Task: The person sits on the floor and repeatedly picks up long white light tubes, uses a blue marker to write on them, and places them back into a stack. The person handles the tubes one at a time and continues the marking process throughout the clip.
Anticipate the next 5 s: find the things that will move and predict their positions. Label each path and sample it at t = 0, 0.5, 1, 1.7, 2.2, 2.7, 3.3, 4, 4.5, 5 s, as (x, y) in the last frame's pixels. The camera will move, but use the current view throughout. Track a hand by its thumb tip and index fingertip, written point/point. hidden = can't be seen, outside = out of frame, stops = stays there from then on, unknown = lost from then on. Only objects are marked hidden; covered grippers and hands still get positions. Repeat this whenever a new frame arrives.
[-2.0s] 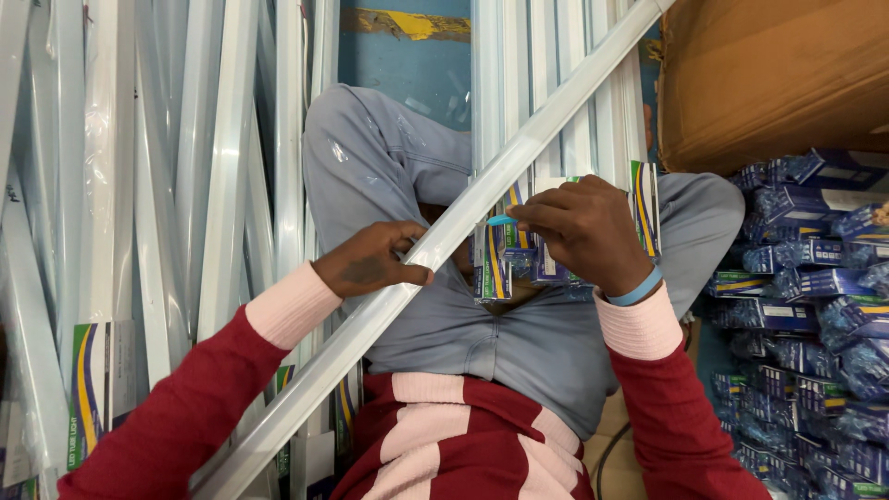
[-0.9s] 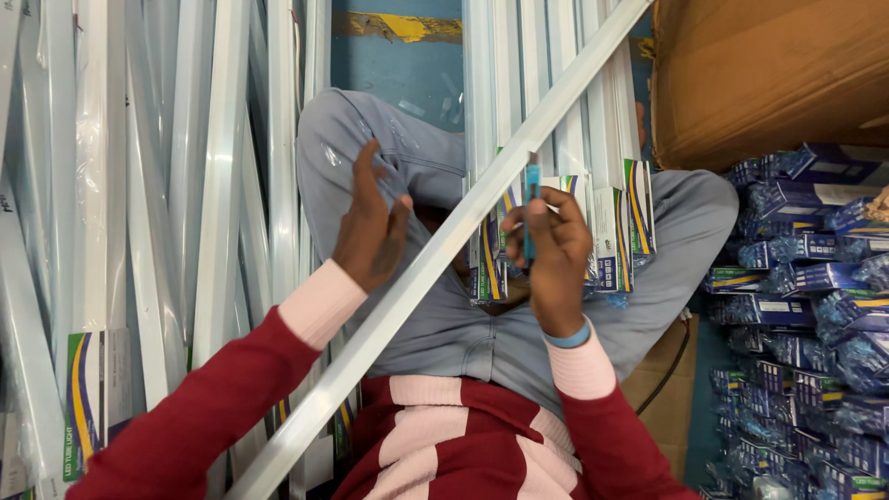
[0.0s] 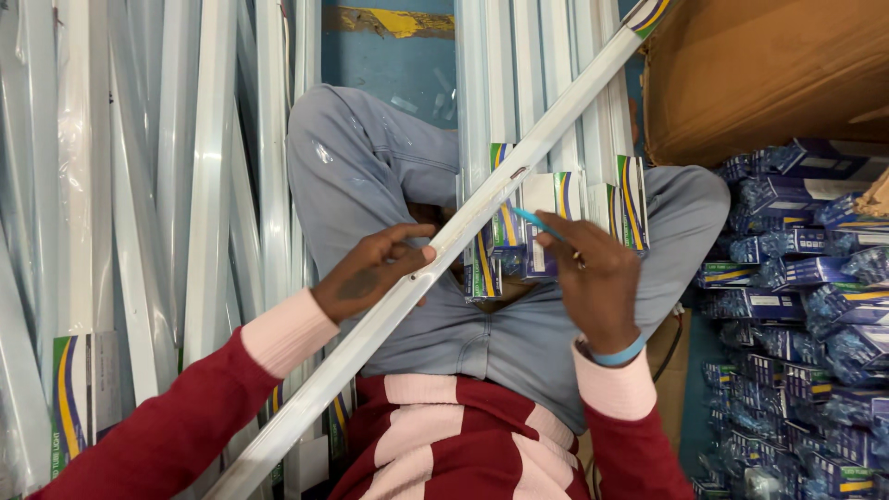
long white LED tube light: (420, 278) (430, 263) (438, 258) (471, 218) (474, 217) (476, 211) (481, 212) (489, 209) (394, 74) (575, 50)
blue utility cutter: (539, 224) (527, 197) (564, 168) (558, 136) (548, 147) (546, 146) (549, 147) (547, 147) (441, 281) (620, 53)
left hand: (430, 255)/(432, 232) (432, 261)/(441, 240) (436, 261)/(440, 237) (522, 175)/(511, 169) (510, 168)/(503, 161) (514, 171)/(505, 162) (524, 173)/(514, 154) (459, 249)/(445, 228) (423, 11)/outside (541, 21)/(528, 3)
right hand: (541, 235)/(542, 214) (564, 195)/(534, 187) (596, 167)/(571, 163) (532, 158)/(561, 136) (531, 158)/(550, 151) (529, 158)/(548, 154) (533, 158)/(548, 154) (532, 158)/(547, 153) (423, 301)/(425, 237) (553, 99)/(578, 45)

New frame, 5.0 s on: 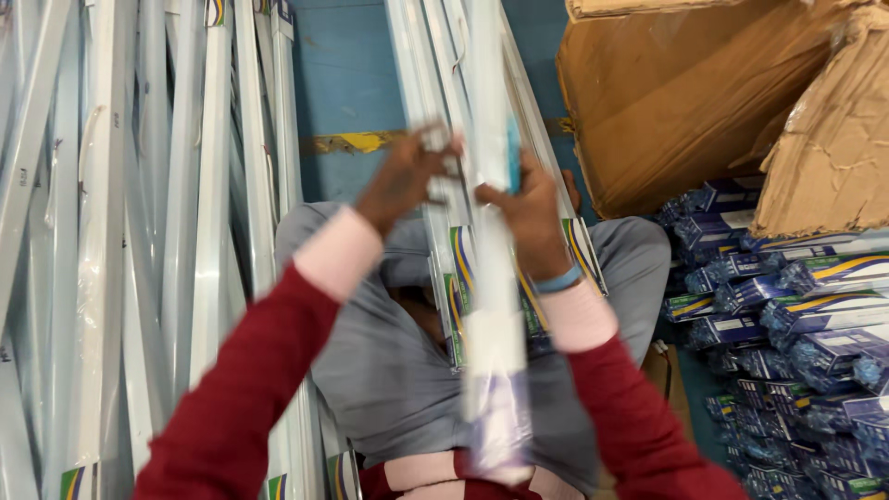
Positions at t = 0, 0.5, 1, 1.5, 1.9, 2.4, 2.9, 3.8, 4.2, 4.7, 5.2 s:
long white LED tube light: (488, 153) (502, 130) (503, 135) (503, 136) (503, 139) (505, 152) (498, 146) stops
blue utility cutter: (513, 156) (527, 141) (529, 150) (534, 148) (537, 145) (595, 129) (557, 157) (521, 191) (534, 185) (514, 199) (510, 190)
long white LED tube light: (533, 125) (533, 125) (533, 125) (533, 125) (528, 123) (558, 133) (534, 148) (527, 140) stops
left hand: (452, 143)/(445, 127) (544, 357)/(540, 284) (538, 360)/(531, 289) (540, 365)/(564, 287) (541, 336)/(585, 299) (534, 342)/(578, 319) (507, 312)/(508, 259) (486, 302)/(440, 239) stops
right hand: (472, 195)/(483, 154) (515, 170)/(522, 142) (512, 176)/(522, 148) (522, 149)/(527, 148) (522, 148)/(538, 177) (560, 144)/(559, 152) (530, 185)/(553, 177) (514, 218)/(538, 221) (511, 218)/(526, 209) (517, 228)/(537, 208) (515, 208)/(525, 193)

